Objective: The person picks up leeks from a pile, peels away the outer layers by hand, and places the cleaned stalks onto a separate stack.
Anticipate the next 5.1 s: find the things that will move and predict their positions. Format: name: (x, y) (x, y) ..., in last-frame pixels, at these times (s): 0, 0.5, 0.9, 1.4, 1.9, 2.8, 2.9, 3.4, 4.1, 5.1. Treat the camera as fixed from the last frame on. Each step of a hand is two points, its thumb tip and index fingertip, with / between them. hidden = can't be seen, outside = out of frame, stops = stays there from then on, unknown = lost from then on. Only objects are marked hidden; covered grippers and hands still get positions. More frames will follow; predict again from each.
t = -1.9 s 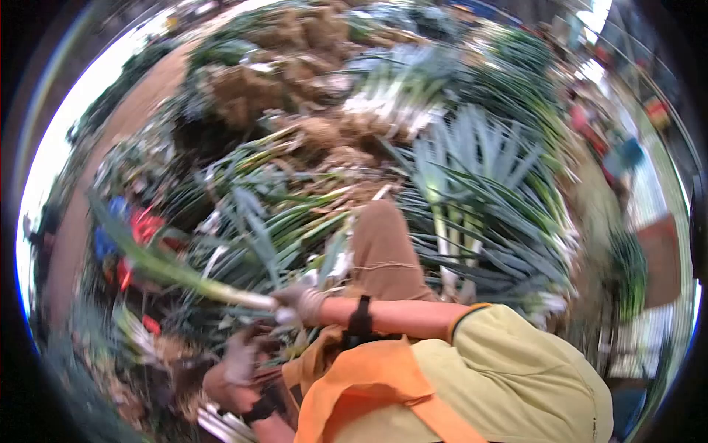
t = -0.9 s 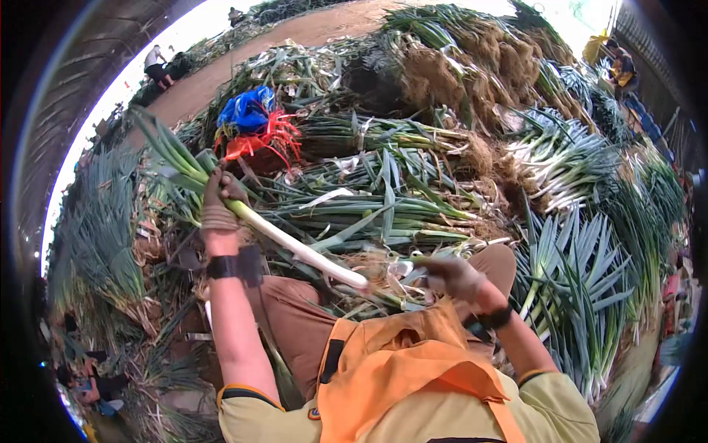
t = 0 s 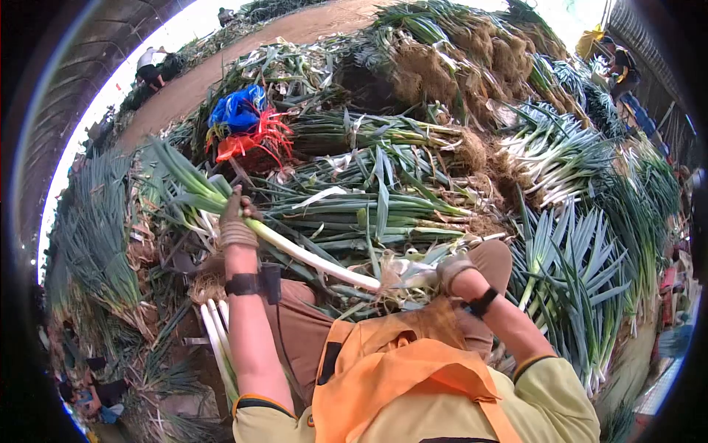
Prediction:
leek: (265, 233) (323, 221) (353, 239) (541, 127) hidden hidden hidden hidden hidden hidden
leek: hidden hidden hidden hidden (410, 215) (414, 209) (418, 205) (450, 194) (357, 216) (322, 215)
left hand: (236, 188)/(240, 187) (294, 206)/(300, 200) (328, 220)/(336, 218) (450, 245)/(452, 237) (399, 298)/(395, 299) (398, 277)/(400, 283) (398, 271)/(401, 276) (417, 170)/(428, 166) (343, 208)/(360, 210) (352, 245)/(361, 245)
right hand: (447, 278)/(444, 269) (380, 302)/(378, 299) (414, 305)/(401, 313) (522, 228)/(516, 213) (460, 209)/(459, 208) (441, 215)/(441, 214) (442, 209)/(443, 208) (503, 199)/(504, 192) (397, 291)/(402, 291) (381, 307)/(379, 297)

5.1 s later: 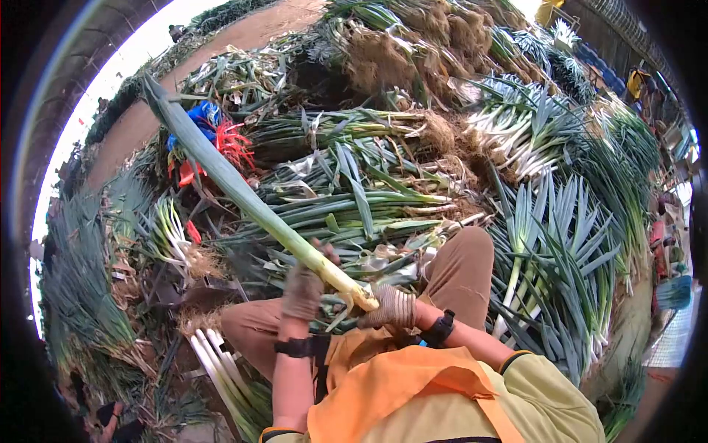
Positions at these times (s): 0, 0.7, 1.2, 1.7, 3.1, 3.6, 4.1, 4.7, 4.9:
leek: (282, 233) (306, 235) (276, 217) (207, 229) (245, 280) (256, 271) (264, 269) (256, 271) (264, 262)
left hand: (319, 260)/(328, 258) (323, 286)/(324, 291) (246, 198)/(261, 194) (163, 194)/(170, 197) (195, 257)/(206, 258) (222, 252)/(225, 256) (225, 253)/(224, 259) (222, 272)/(219, 267) (230, 273)/(234, 261)
right hand: (358, 325)/(354, 313) (363, 326)/(365, 313) (344, 271)/(332, 245) (435, 319)/(428, 322) (367, 323)/(361, 322) (452, 346)/(448, 341) (388, 311)/(374, 280) (404, 251)/(399, 251) (404, 247)/(407, 244)

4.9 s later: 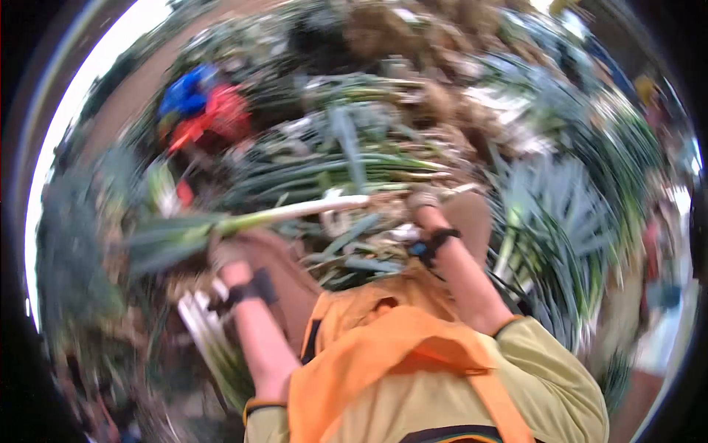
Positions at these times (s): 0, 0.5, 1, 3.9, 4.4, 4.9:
leek: (254, 219) (232, 245) (517, 188) hidden hidden hidden
leek: hidden hidden hidden (314, 141) (273, 161) (292, 162)
left hand: (219, 228)/(224, 217) (185, 239)/(192, 231) (427, 152)/(431, 135) (294, 184)/(290, 179) (279, 183)/(294, 182) (286, 173)/(299, 173)
right hand: (398, 209)/(401, 206) (395, 196)/(392, 194) (516, 267)/(526, 246) (369, 201)/(366, 192) (330, 246)/(327, 228) (322, 241)/(326, 239)

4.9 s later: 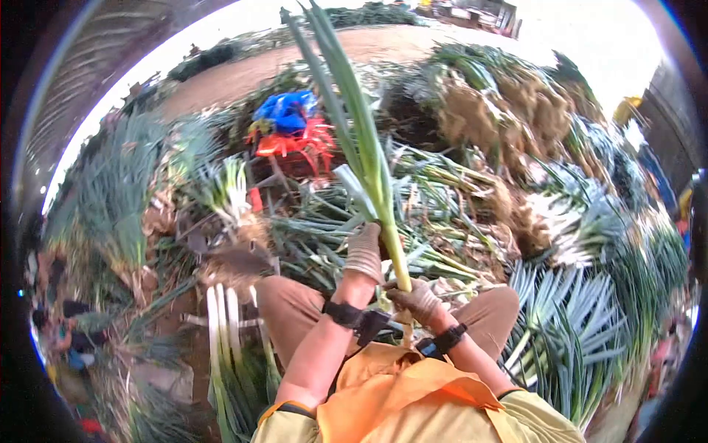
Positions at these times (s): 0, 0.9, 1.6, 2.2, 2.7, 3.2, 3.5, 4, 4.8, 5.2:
leek: (387, 221) (355, 214) (344, 230) (370, 191) (357, 185) (371, 205) (310, 210) (275, 181) (324, 201) (311, 198)
left hand: (381, 229)/(390, 232) (356, 243)/(364, 233) (352, 249)/(357, 248) (374, 215)/(390, 204) (386, 240)/(397, 243) (381, 278)/(381, 223) (337, 213)/(345, 196) (285, 146)/(290, 134) (340, 193)/(337, 191) (331, 193)/(331, 194)
right hand: (389, 294)/(390, 293) (380, 296)/(384, 290) (374, 303)/(380, 294) (381, 287)/(379, 286) (392, 319)/(379, 319) (390, 316)/(381, 306) (383, 295)/(380, 281) (425, 315)/(425, 305) (371, 281)/(372, 273) (370, 304)/(368, 303)

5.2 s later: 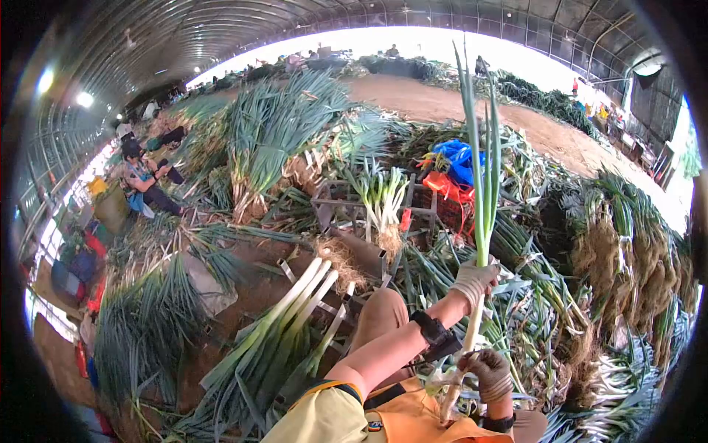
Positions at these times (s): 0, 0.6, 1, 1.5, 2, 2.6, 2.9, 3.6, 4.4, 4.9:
leek: (482, 260) (476, 260) (476, 254) (452, 226) (433, 259) (429, 262) (424, 237) (395, 274) (436, 290) (430, 271)
left hand: (497, 265)/(495, 266) (491, 245)/(487, 242) (481, 231)/(476, 233) (466, 189)/(466, 189) (450, 255)/(450, 246) (438, 252)/(446, 256) (428, 198)/(441, 195) (393, 236)/(388, 242) (453, 273)/(445, 271) (447, 234)/(457, 223)
right hand: (468, 363)/(466, 361) (473, 367)/(485, 343) (459, 382)/(458, 373) (498, 389)/(501, 372) (448, 364)/(447, 362) (462, 380)/(462, 378) (480, 368)/(480, 354) (521, 423)/(518, 420) (448, 407)/(449, 404) (480, 395)/(479, 396)

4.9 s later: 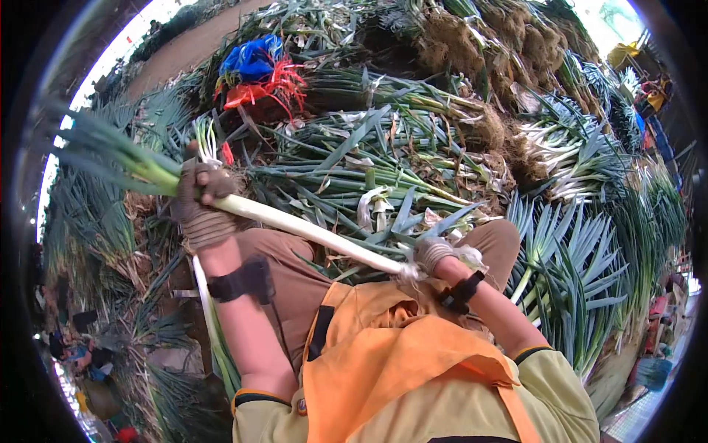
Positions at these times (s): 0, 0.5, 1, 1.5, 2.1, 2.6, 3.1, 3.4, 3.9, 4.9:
leek: (227, 202) (206, 207) (250, 245) (267, 220) (599, 134) hidden hidden hidden hidden hidden
leek: hidden hidden hidden hidden hidden (401, 181) (388, 196) (393, 188) (378, 175) (338, 119)
left hand: (186, 166)/(194, 142) (178, 176)/(179, 187) (226, 222)/(227, 231) (235, 179)/(241, 182) (450, 217)/(449, 197) (391, 258)/(393, 259) (397, 251)/(393, 255) (401, 251)/(396, 255) (387, 205)/(390, 204) (337, 145)/(346, 142)
right hand: (415, 252)/(416, 251) (404, 240)/(393, 227) (466, 312)/(458, 310) (457, 254)/(446, 232) (580, 180)/(571, 172) (446, 191)/(446, 193) (439, 198)/(440, 197) (432, 200)/(438, 201) (418, 204)/(419, 210) (349, 226)/(353, 229)

